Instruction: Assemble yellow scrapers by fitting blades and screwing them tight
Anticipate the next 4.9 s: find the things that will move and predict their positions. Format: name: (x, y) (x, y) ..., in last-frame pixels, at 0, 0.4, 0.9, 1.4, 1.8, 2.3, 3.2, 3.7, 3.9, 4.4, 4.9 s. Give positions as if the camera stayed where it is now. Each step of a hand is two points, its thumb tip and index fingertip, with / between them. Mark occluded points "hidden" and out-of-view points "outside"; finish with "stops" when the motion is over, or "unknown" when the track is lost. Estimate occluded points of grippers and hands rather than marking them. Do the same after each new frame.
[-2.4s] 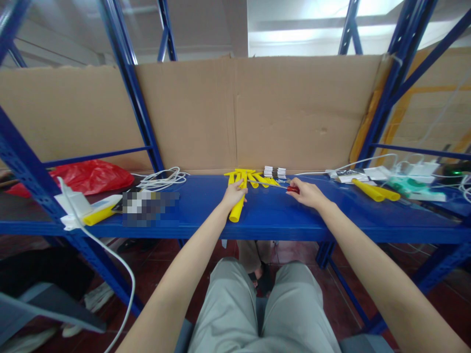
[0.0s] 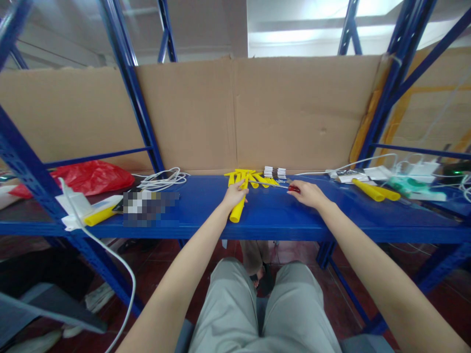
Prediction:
yellow scraper: (240, 202) (241, 202) (243, 201) (244, 201) (247, 201) (252, 203) stops
red-handled screwdriver: (286, 187) (287, 189) (292, 188) (295, 189) (299, 191) (304, 191) stops
left hand: (248, 190)/(243, 179) (250, 191)/(247, 180) (251, 190)/(250, 182) (253, 195)/(253, 189) (252, 195)/(252, 190) (253, 193)/(254, 192) (254, 194)/(257, 194) (250, 192)/(255, 191) stops
right hand: (289, 190)/(289, 189) (290, 193)/(291, 193) (295, 191)/(293, 189) (299, 191)/(296, 189) (305, 192)/(302, 190) (308, 192)/(307, 192) (306, 191)/(303, 190) (293, 183)/(290, 180) (285, 178)/(284, 173) (277, 167)/(282, 167) (277, 169)/(282, 169)

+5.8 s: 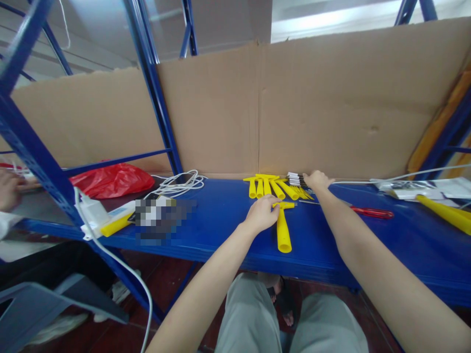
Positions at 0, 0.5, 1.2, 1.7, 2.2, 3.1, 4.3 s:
yellow scraper: (283, 224) (282, 223) (281, 220) (280, 218) (280, 218) (269, 193) (261, 175)
black and white card sleeve: (305, 177) (303, 169) (318, 168) (331, 184) (333, 170) (318, 176) (296, 191)
left hand: (278, 205)/(283, 202) (276, 205)/(282, 202) (265, 199)/(271, 196) (266, 201)/(272, 198) (277, 203)/(273, 210) (279, 185)/(284, 190) (263, 173)/(264, 168)
right hand: (303, 174)/(310, 176) (313, 169)/(319, 170) (333, 168)/(337, 169) (332, 183)/(340, 179) (336, 178)/(346, 177) (332, 180)/(338, 180) (311, 193)/(314, 192)

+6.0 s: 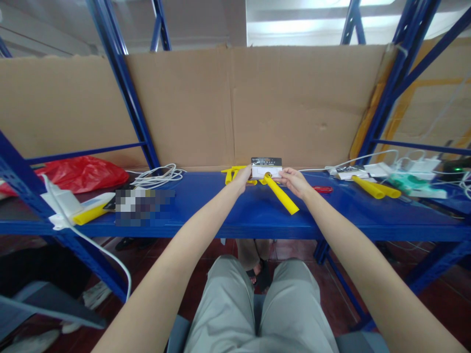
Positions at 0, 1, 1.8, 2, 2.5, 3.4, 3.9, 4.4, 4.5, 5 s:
yellow scraper: (277, 190) (284, 193) (281, 193) (277, 191) (275, 192) (274, 193) (269, 190) (265, 180) (266, 178) (332, 150)
black and white card sleeve: (266, 168) (267, 174) (264, 174) (262, 175) (259, 176) (256, 179) (254, 173) (250, 166) (251, 164) (321, 132)
left hand: (253, 164)/(256, 166) (254, 179)/(255, 174) (259, 178)/(256, 176) (255, 179)/(252, 177) (253, 180)/(247, 175) (250, 182)/(243, 173) unknown
right hand: (275, 172)/(283, 173) (277, 172)/(283, 173) (277, 174)/(281, 174) (273, 173)/(280, 176) (265, 190)/(270, 181) (268, 195)/(260, 182) (265, 194)/(253, 182) (260, 184)/(249, 176) (261, 181)/(250, 173) (321, 153)/(318, 142)

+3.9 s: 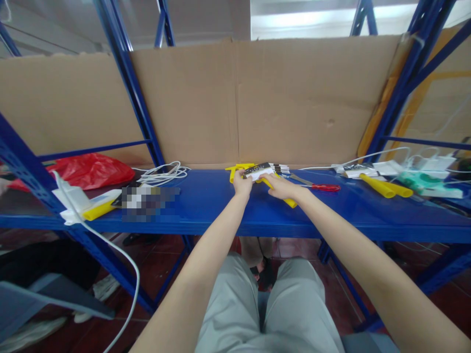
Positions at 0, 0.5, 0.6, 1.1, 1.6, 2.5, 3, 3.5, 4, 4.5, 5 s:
yellow scraper: (274, 188) (269, 178) (271, 176) (339, 148) (370, 189) (362, 184) (360, 184) (356, 182) (356, 183) (356, 181) (359, 184)
black and white card sleeve: (259, 171) (255, 164) (256, 162) (328, 129) (364, 171) (351, 174) (350, 173) stops
right hand: (270, 191)/(258, 179) (265, 182)/(253, 174) (266, 179)/(255, 171) (328, 151)/(325, 139) (359, 184)/(355, 175) (352, 178)/(351, 178) (349, 180)/(343, 179) (345, 179)/(338, 177) (343, 177)/(341, 177) (346, 175)/(341, 175) (348, 174)/(346, 170)

